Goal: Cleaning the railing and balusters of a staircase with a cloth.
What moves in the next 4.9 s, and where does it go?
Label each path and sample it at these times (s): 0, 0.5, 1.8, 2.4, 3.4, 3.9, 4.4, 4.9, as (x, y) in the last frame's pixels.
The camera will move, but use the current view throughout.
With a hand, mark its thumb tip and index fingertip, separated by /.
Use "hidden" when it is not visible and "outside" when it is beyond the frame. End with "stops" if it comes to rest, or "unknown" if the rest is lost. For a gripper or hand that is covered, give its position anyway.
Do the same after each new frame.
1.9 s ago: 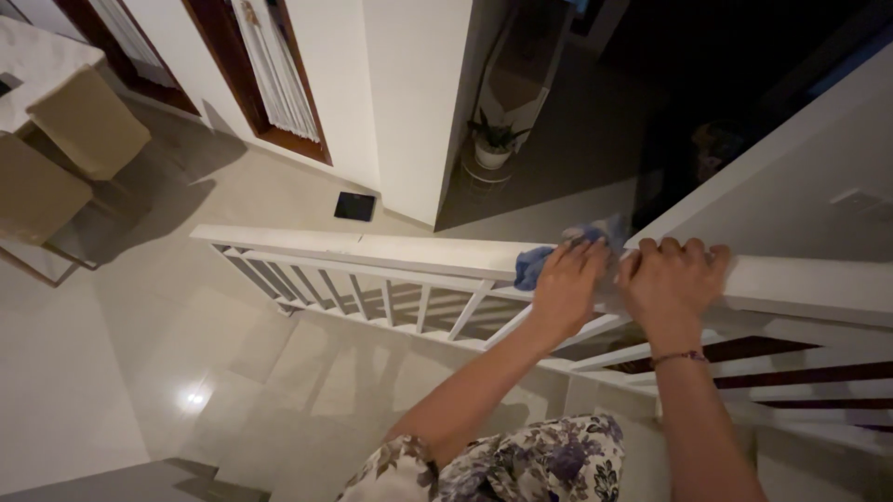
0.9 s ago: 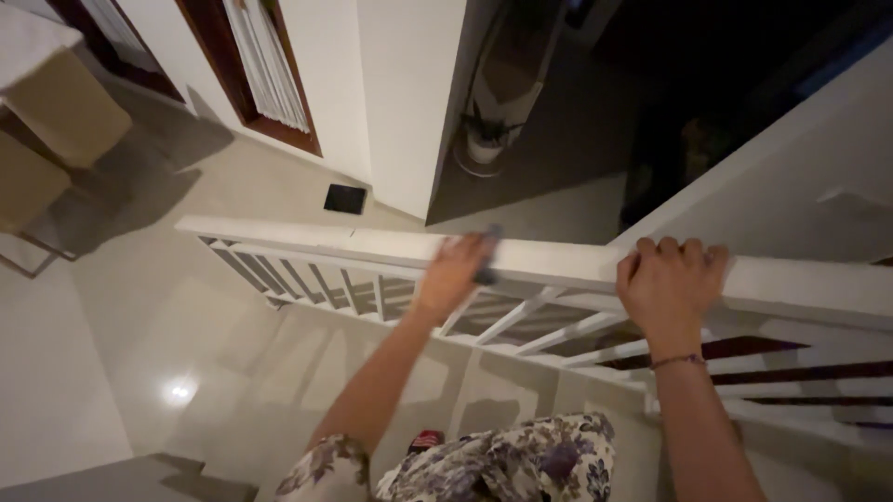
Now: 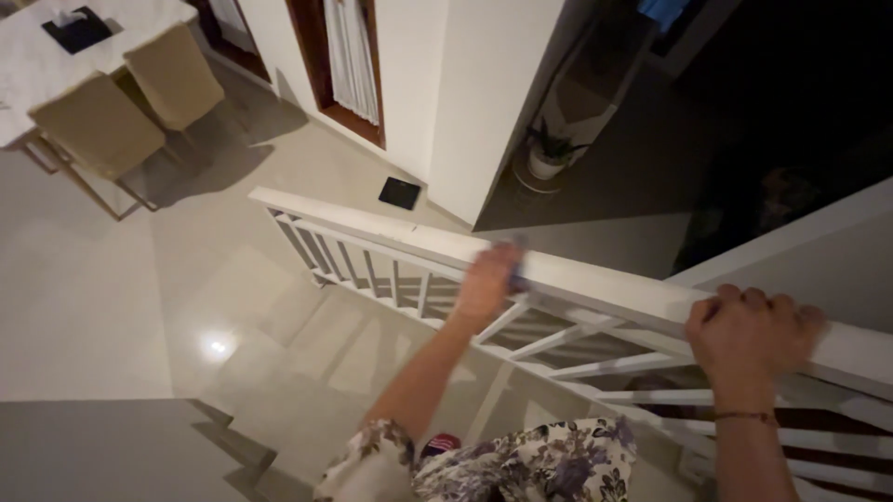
blue cleaning cloth: (515, 265) (558, 278) (534, 320) (585, 341) (593, 431) (730, 487) (768, 408) (808, 426)
left hand: (518, 285)/(519, 250) (567, 295)/(562, 259) (572, 290)/(560, 293) (628, 315)/(630, 307) (582, 431)/(612, 422) (655, 408)/(694, 366) (764, 403)/(817, 341) (757, 401)/(828, 344)
right hand: (728, 301)/(736, 306) (720, 304)/(728, 315) (720, 309)/(733, 283) (762, 312)/(775, 286) (578, 461)/(595, 412) (730, 488)/(739, 487) (724, 412)/(752, 396) (779, 433)/(789, 415)

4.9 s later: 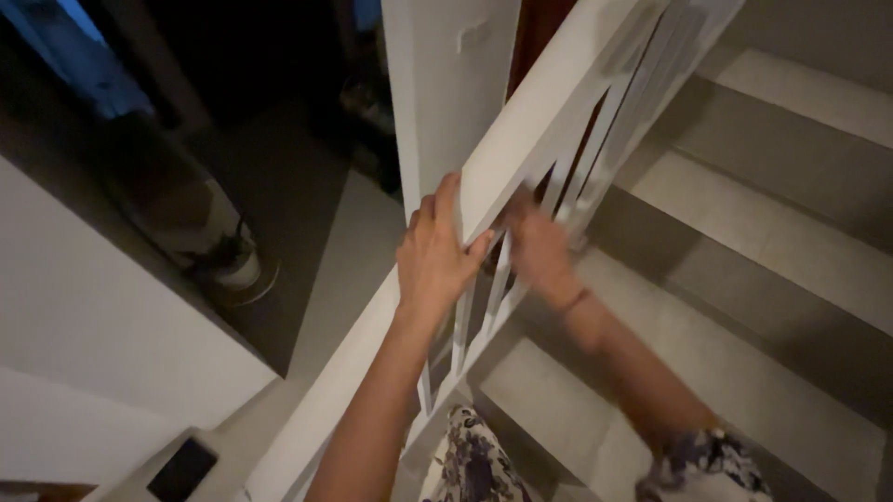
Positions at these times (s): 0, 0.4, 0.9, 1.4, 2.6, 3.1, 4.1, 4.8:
blue cleaning cloth: (522, 199) (606, 88) (503, 279) (568, 299) (547, 379) (552, 306) (495, 300) (520, 240)
left hand: (489, 235)/(454, 168) (485, 240)/(457, 170) (478, 238)/(451, 168) (484, 237)/(456, 165) (507, 345)/(501, 328) (516, 346)/(518, 328) (469, 243)/(444, 173) (468, 238)/(445, 167)
right hand: (523, 220)/(511, 207) (591, 121)/(577, 112) (514, 265)/(494, 242) (589, 292)/(581, 282) (595, 369)/(573, 359) (577, 332)/(551, 307) (487, 301)/(491, 284) (506, 254)/(504, 236)

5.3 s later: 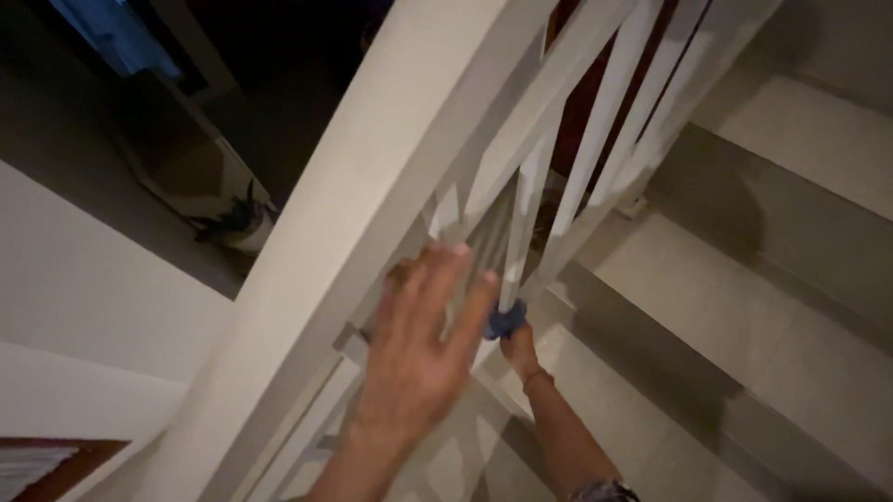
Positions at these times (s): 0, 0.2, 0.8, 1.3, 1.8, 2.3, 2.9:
blue cleaning cloth: (507, 321) (504, 303) (490, 302) (544, 275) (507, 307) (514, 288) (568, 220)
left hand: (467, 312)/(491, 277) (437, 291)/(453, 244) (434, 240)/(397, 197) (436, 245)/(402, 202) (439, 239)/(407, 196) (441, 238)/(411, 197) (435, 246)/(398, 219)
right hand: (495, 311)/(496, 301) (495, 299)/(498, 288) (489, 310)/(484, 296) (537, 292)/(525, 277) (514, 315)/(502, 299) (505, 303)/(499, 291) (556, 240)/(547, 223)

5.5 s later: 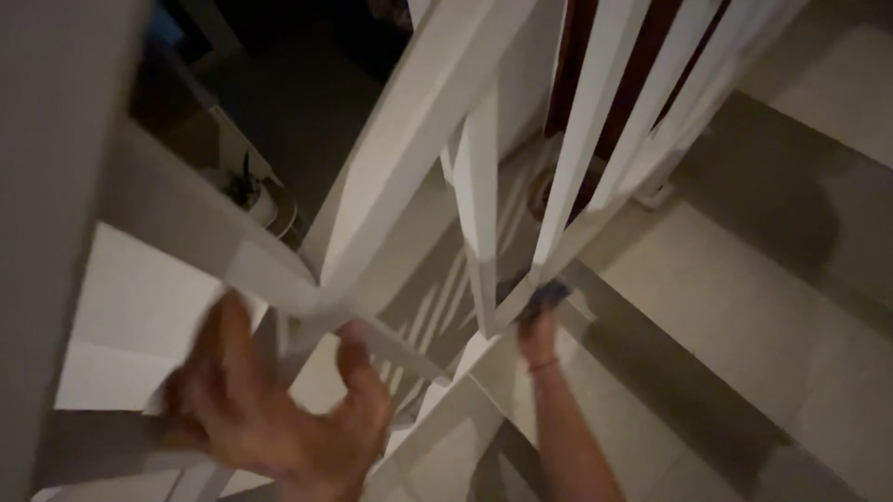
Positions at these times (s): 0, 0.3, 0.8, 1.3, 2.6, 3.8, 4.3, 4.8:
blue cleaning cloth: (546, 297) (544, 308) (554, 295) (545, 319) (498, 379) (491, 422) (394, 363) (422, 367)
right hand: (548, 291)/(537, 291) (525, 303)/(512, 312) (519, 329)/(522, 304) (529, 339)/(530, 326) (487, 375)/(489, 377) (491, 384)/(486, 365) (383, 378)/(403, 335) (417, 373)/(426, 354)

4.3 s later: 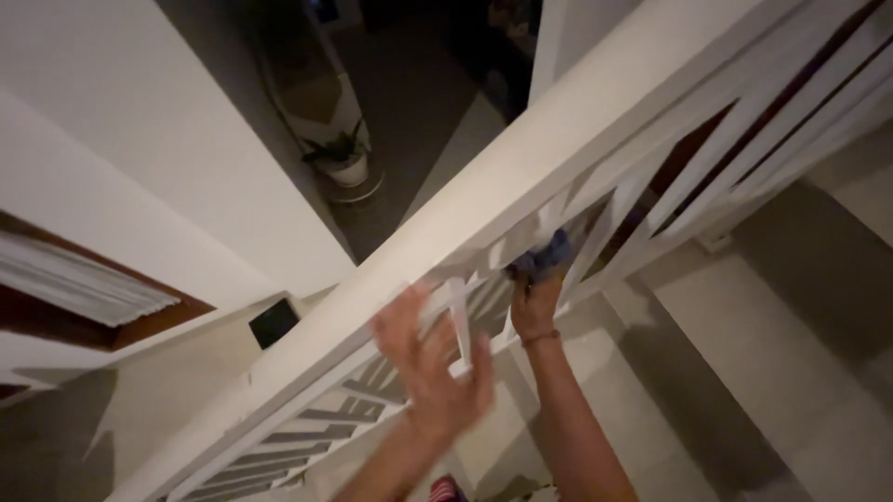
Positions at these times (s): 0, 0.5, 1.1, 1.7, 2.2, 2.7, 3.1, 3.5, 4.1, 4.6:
blue cleaning cloth: (540, 258) (530, 288) (525, 316) (547, 309) (530, 251) (530, 265) (544, 259) (545, 255) (517, 302) (557, 161)
left hand: (489, 335)/(459, 313) (450, 287)/(412, 232) (456, 260)/(411, 199) (447, 271)/(407, 216) (459, 287)/(426, 235) (461, 300)/(433, 241) (469, 300)/(443, 241) (470, 297)/(445, 236) (462, 294)/(438, 233) (438, 309)/(419, 261)
right hand: (526, 269)/(556, 237) (525, 291)/(534, 279) (514, 317)/(522, 305) (548, 313)/(552, 303) (503, 283)/(507, 248) (516, 286)/(515, 254) (527, 277)/(525, 249) (517, 278)/(514, 255) (519, 315)/(523, 292) (512, 204)/(529, 160)

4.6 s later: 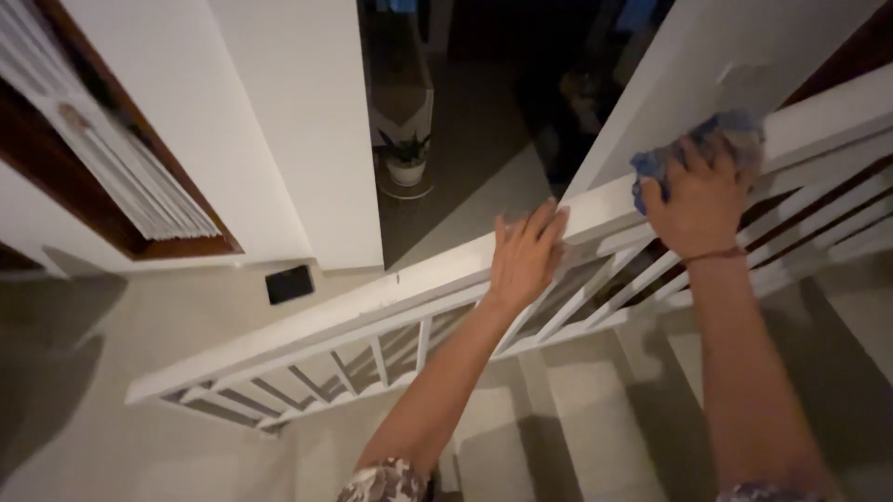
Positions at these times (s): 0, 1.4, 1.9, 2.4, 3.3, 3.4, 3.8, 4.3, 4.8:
blue cleaning cloth: (694, 158) (339, 334) (415, 309) (327, 335) (307, 338) (339, 332) (550, 244) (341, 317) (404, 295)
left hand: (559, 248)/(564, 205) (360, 396)/(346, 363) (361, 382)/(339, 349) (351, 389)/(332, 363) (341, 391)/(318, 365) (347, 385)/(325, 358) (362, 367)/(341, 339) (347, 379)/(323, 356) (348, 384)/(325, 359)
right hand: (649, 180)/(669, 154) (341, 355)/(326, 334) (415, 313)/(412, 296) (324, 331)/(326, 323) (317, 334)/(305, 328) (344, 326)/(334, 322) (564, 251)/(549, 236) (364, 335)/(329, 332) (428, 307)/(380, 312)

